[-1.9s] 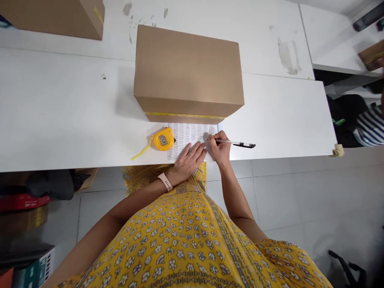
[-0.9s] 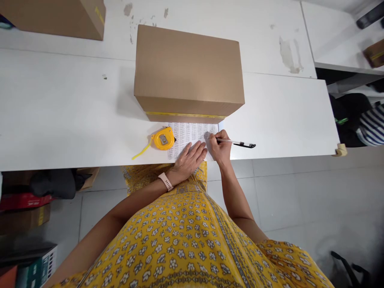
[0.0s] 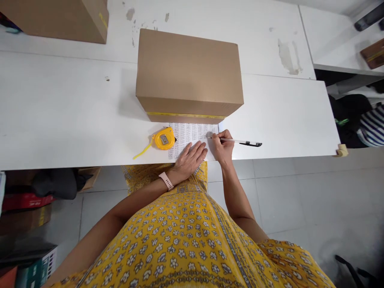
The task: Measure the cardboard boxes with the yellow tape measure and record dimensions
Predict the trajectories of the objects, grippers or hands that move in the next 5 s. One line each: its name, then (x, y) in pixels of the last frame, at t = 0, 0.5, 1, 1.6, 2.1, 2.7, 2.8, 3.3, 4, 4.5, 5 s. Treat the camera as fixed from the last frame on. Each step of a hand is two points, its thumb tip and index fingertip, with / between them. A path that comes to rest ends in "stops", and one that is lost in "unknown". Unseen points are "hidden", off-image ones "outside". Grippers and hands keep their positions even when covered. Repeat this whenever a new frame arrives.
black and white pen: (238, 142) (239, 132) (237, 132) (236, 132) (235, 133) (235, 133) (235, 133) (236, 135) (238, 134) (236, 134) (247, 147)
right hand: (213, 133)/(218, 140) (213, 132)/(217, 137) (212, 132)/(216, 137) (211, 133)/(215, 137) (211, 132)/(215, 137) (212, 133)/(215, 138) (212, 133)/(215, 138) (213, 133)/(216, 138) (213, 133)/(217, 137) (212, 133)/(217, 137) (232, 132)/(230, 130)

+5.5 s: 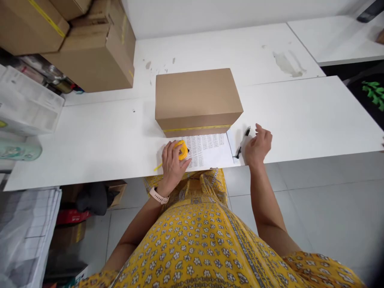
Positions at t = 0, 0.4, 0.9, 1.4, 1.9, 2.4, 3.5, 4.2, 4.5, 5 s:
yellow tape measure: (181, 150) (191, 158) (140, 106) (138, 91) (138, 95) (138, 96) (205, 142) (157, 144) (141, 117) (189, 136)
cardboard box with yellow tape stripe: (197, 102) (197, 102) (197, 102) (197, 102) (197, 102) (197, 102) (197, 102) (194, 108) (194, 103) (192, 87)
left hand: (189, 156)/(184, 145) (192, 161)/(193, 153) (134, 103)/(138, 98) (133, 79)/(139, 83) (132, 82)/(142, 87) (133, 82)/(141, 89) (211, 139)/(213, 136) (161, 147)/(153, 135) (144, 116)/(139, 105) (201, 144)/(192, 128)
right hand: (255, 137)/(253, 125) (206, 149)/(198, 150) (270, 76)/(272, 88) (230, 82)/(234, 85) (227, 85)/(229, 89) (227, 84)/(231, 95) (233, 91)/(219, 94) (247, 99)/(237, 100) (231, 68)/(233, 63) (217, 43)/(209, 56)

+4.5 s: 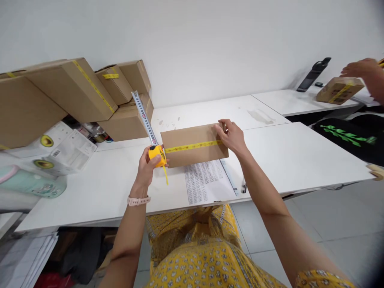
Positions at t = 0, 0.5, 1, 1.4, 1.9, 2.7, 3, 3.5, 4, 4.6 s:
yellow tape measure: (157, 156) (192, 170) (208, 176) (210, 177) (210, 178) (210, 178) (207, 194) (204, 204) (204, 205) (214, 218)
cardboard box with yellow tape stripe: (194, 146) (192, 135) (191, 134) (191, 135) (191, 135) (191, 135) (191, 136) (191, 147) (197, 146) (197, 144)
left hand: (162, 155)/(158, 148) (200, 173)/(193, 163) (217, 177)/(209, 169) (220, 180)/(211, 170) (220, 182)/(211, 169) (219, 182)/(210, 170) (218, 203)/(206, 180) (212, 214)/(202, 191) (211, 216)/(202, 192) (220, 240)/(212, 204)
right hand: (215, 126)/(217, 122) (205, 113)/(202, 119) (204, 115)/(195, 115) (206, 116)/(195, 115) (206, 115)/(195, 116) (206, 115)/(195, 116) (202, 116)/(197, 113) (201, 131)/(201, 125) (206, 156)/(206, 147) (241, 149)/(232, 143)

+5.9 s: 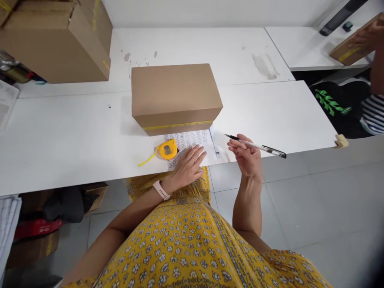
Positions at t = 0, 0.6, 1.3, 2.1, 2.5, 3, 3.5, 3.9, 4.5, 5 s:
black and white pen: (255, 146) (230, 138) (227, 138) (224, 139) (225, 138) (226, 138) stops
right hand: (238, 146)/(238, 138) (212, 135)/(211, 143) (206, 139)/(211, 144) (205, 140)/(210, 145) (206, 140)/(211, 145) stops

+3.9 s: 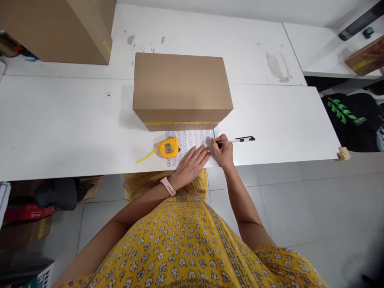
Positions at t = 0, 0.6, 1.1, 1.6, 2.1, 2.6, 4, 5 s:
right hand: (211, 139)/(216, 145) (212, 139)/(217, 144) (212, 139)/(217, 145) (212, 139)/(217, 144) (212, 140)/(216, 145) (214, 139)/(217, 144) (213, 138)/(218, 144) (236, 136)/(230, 130)

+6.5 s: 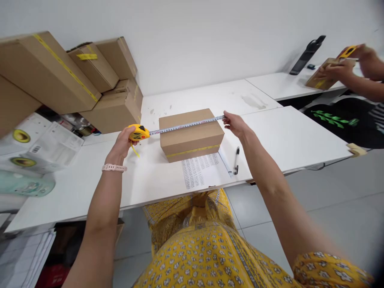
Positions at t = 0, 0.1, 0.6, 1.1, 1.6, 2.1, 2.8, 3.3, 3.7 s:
yellow tape measure: (139, 134) (138, 133) (147, 133) (147, 133) (173, 168) (201, 154) (195, 161) (153, 156) (166, 155)
left hand: (137, 127)/(138, 129) (137, 127)/(138, 129) (146, 127)/(148, 129) (146, 127)/(150, 130) (174, 169)/(179, 157) (201, 144)/(202, 147) (199, 159)/(192, 152) (157, 153)/(153, 149) (176, 155)/(166, 144)
right hand: (222, 110)/(225, 117) (218, 112)/(221, 119) (209, 117)/(215, 122) (209, 118)/(217, 124) (207, 105)/(212, 113) (184, 109)/(189, 113) (200, 91)/(199, 102) (214, 117)/(210, 117) (204, 105)/(201, 110)

